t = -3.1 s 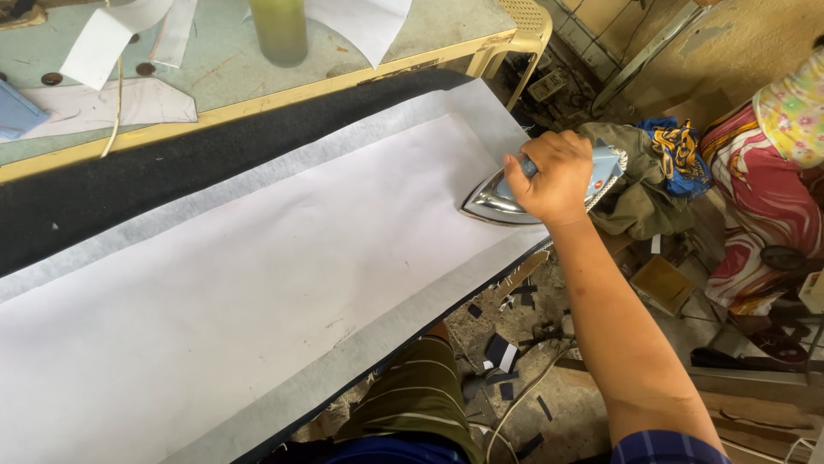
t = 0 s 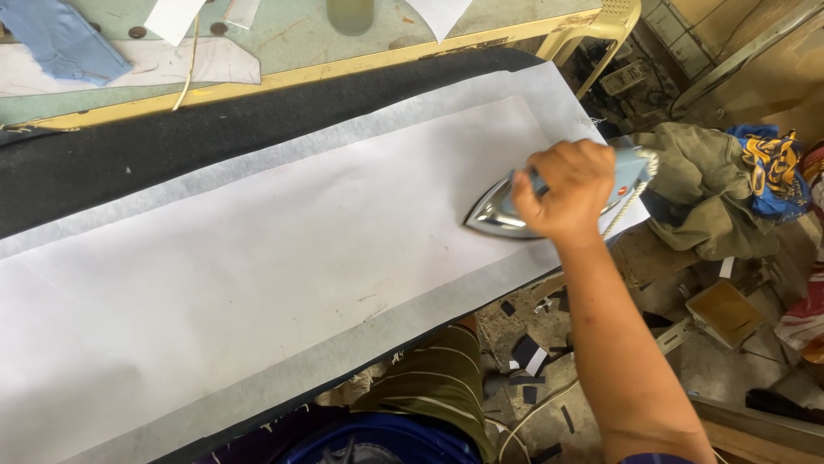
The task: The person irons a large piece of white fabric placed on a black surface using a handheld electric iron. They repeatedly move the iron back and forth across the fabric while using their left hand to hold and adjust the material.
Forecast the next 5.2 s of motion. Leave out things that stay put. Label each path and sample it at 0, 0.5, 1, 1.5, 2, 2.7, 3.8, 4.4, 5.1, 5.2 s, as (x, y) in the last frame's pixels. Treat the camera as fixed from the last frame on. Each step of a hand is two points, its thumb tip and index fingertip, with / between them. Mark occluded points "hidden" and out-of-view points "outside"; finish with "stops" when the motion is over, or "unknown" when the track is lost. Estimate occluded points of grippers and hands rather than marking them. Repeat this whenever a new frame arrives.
blue and chrome electric iron: (561, 197) (579, 186) (428, 274) (349, 315) (299, 339) (459, 251) (338, 322) (491, 259) (571, 171) (565, 176)
large white rectangular fabric: (232, 277) (189, 299) (135, 327) (65, 363) (92, 353) (111, 342) (187, 313) (182, 321) (180, 329) (175, 334)
right hand: (514, 175)/(530, 175) (538, 143)/(555, 154) (379, 260)/(402, 251) (289, 304)/(325, 285) (203, 348)/(260, 325) (419, 223)/(440, 221) (233, 351)/(278, 306) (436, 214)/(457, 211) (556, 106)/(567, 123) (548, 115)/(561, 130)

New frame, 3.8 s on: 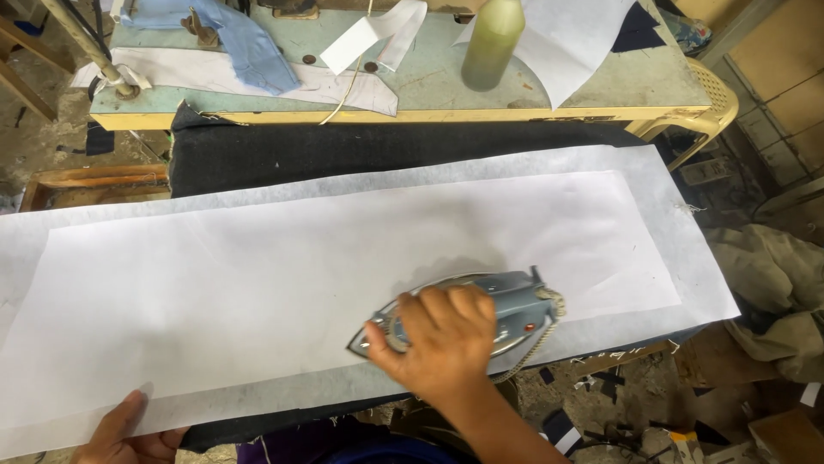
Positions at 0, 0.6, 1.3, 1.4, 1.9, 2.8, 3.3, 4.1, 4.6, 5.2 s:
blue and chrome electric iron: (457, 322) (585, 305) (660, 245) (653, 248) (514, 302) (372, 337) (499, 317) (578, 206) (579, 201) (448, 298)
large white rectangular fabric: (309, 286) (314, 291) (318, 295) (316, 298) (293, 293) (284, 291) (294, 299) stops
left hand: (135, 386)/(152, 405) (156, 393)/(176, 400) (119, 416)/(135, 406) (110, 425)/(117, 427) (173, 412)/(196, 405) (117, 419)/(115, 393) (219, 391)/(163, 361) (491, 371)/(460, 296) (436, 397)/(439, 335) (334, 366)/(296, 336)
right hand: (374, 322)/(402, 297) (541, 252)/(556, 254) (656, 181)/(664, 199) (648, 188)/(657, 203) (469, 258)/(494, 255) (271, 365)/(312, 352) (434, 305)/(457, 296) (541, 148)/(557, 168) (541, 150)/(560, 162) (402, 293)/(443, 276)

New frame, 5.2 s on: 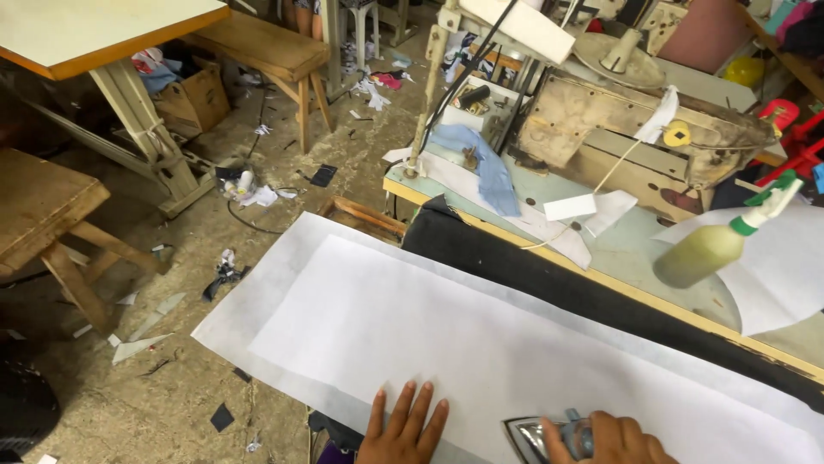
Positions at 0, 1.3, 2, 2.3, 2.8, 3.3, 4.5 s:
blue and chrome electric iron: (595, 451) (590, 436) (582, 412) (582, 361) (580, 343) (556, 416) (566, 366)
left hand: (455, 448)/(445, 400) (441, 435)/(441, 407) (445, 436)/(437, 406) (445, 434)/(437, 405) (442, 431)/(437, 406) (436, 418)/(435, 395) outside/(454, 385)
right hand: (549, 420)/(595, 428) (527, 383)/(561, 398) (530, 351)/(560, 366) (535, 300)/(564, 311) (532, 287)/(559, 299) (496, 376)/(530, 383) (512, 309)/(541, 318)

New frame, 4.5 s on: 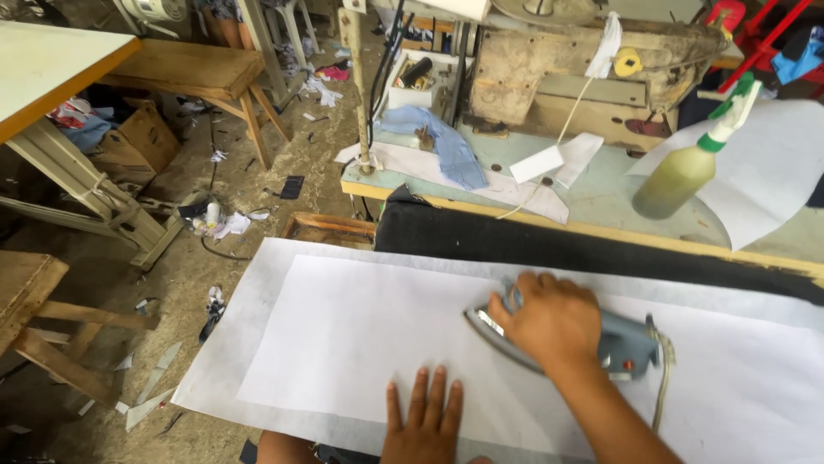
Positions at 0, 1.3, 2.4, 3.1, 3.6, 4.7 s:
blue and chrome electric iron: (564, 335) (605, 426) (658, 316) (582, 418) (519, 363) (494, 312)
left hand: (496, 461)/(458, 381) (521, 431)/(484, 355) (483, 419)/(482, 379) (433, 436)/(400, 382) (395, 429)/(368, 378) (372, 435)/(371, 410)
right hand: (497, 290)/(529, 291) (572, 416)/(610, 412) (595, 264)/(624, 274) (506, 385)/(543, 390) (449, 323)/(481, 330) (433, 274)/(459, 280)

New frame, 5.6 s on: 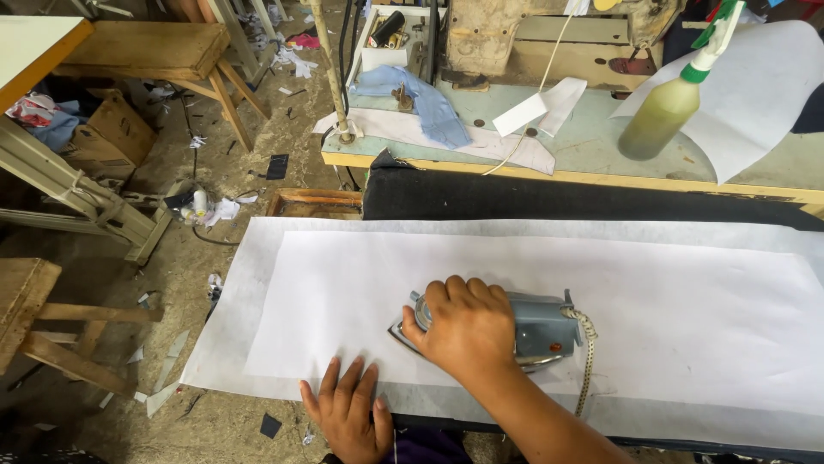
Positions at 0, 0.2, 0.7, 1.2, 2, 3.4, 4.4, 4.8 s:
blue and chrome electric iron: (489, 330) (488, 345) (491, 369) (491, 369) (491, 371) (491, 370) (495, 322) (507, 271)
left hand: (379, 399)/(376, 368) (378, 399)/(375, 368) (378, 400)/(375, 368) (378, 400)/(375, 370) (378, 402)/(376, 370) (378, 403)/(375, 370) (396, 396)/(373, 361) (504, 423)/(470, 355)
right hand: (409, 304)/(442, 309) (404, 322)/(437, 324) (402, 355)/(437, 355) (401, 359)/(437, 356) (402, 362)/(437, 359) (402, 365)/(437, 362) (412, 299)/(444, 298) (434, 237)/(463, 240)

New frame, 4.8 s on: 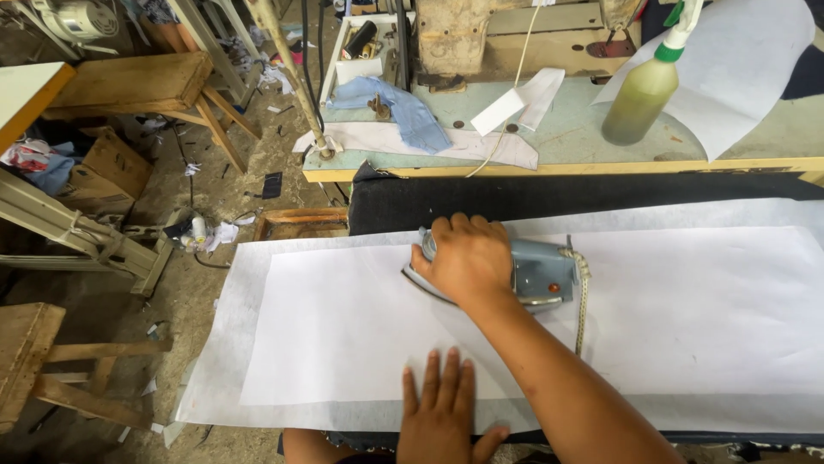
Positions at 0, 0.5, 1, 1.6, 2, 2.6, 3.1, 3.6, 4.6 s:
blue and chrome electric iron: (494, 272) (522, 229) (580, 309) (627, 354) (629, 267) (631, 235) (632, 221) (639, 245) (699, 247)
left hand: (508, 427)/(467, 360) (548, 442)/(516, 357) (521, 443)/(482, 364) (480, 330)/(437, 279) (469, 271)/(435, 235) (466, 265)/(433, 232) (467, 265)/(433, 231) (467, 264)/(432, 234) (476, 290)/(442, 253)
right hand: (418, 244)/(447, 245) (452, 204)/(477, 200) (500, 282)/(534, 280) (544, 313)/(575, 315) (555, 229)/(592, 224) (564, 188)/(595, 190) (567, 174)/(597, 177) (568, 202)/(600, 208) (627, 197)/(662, 206)

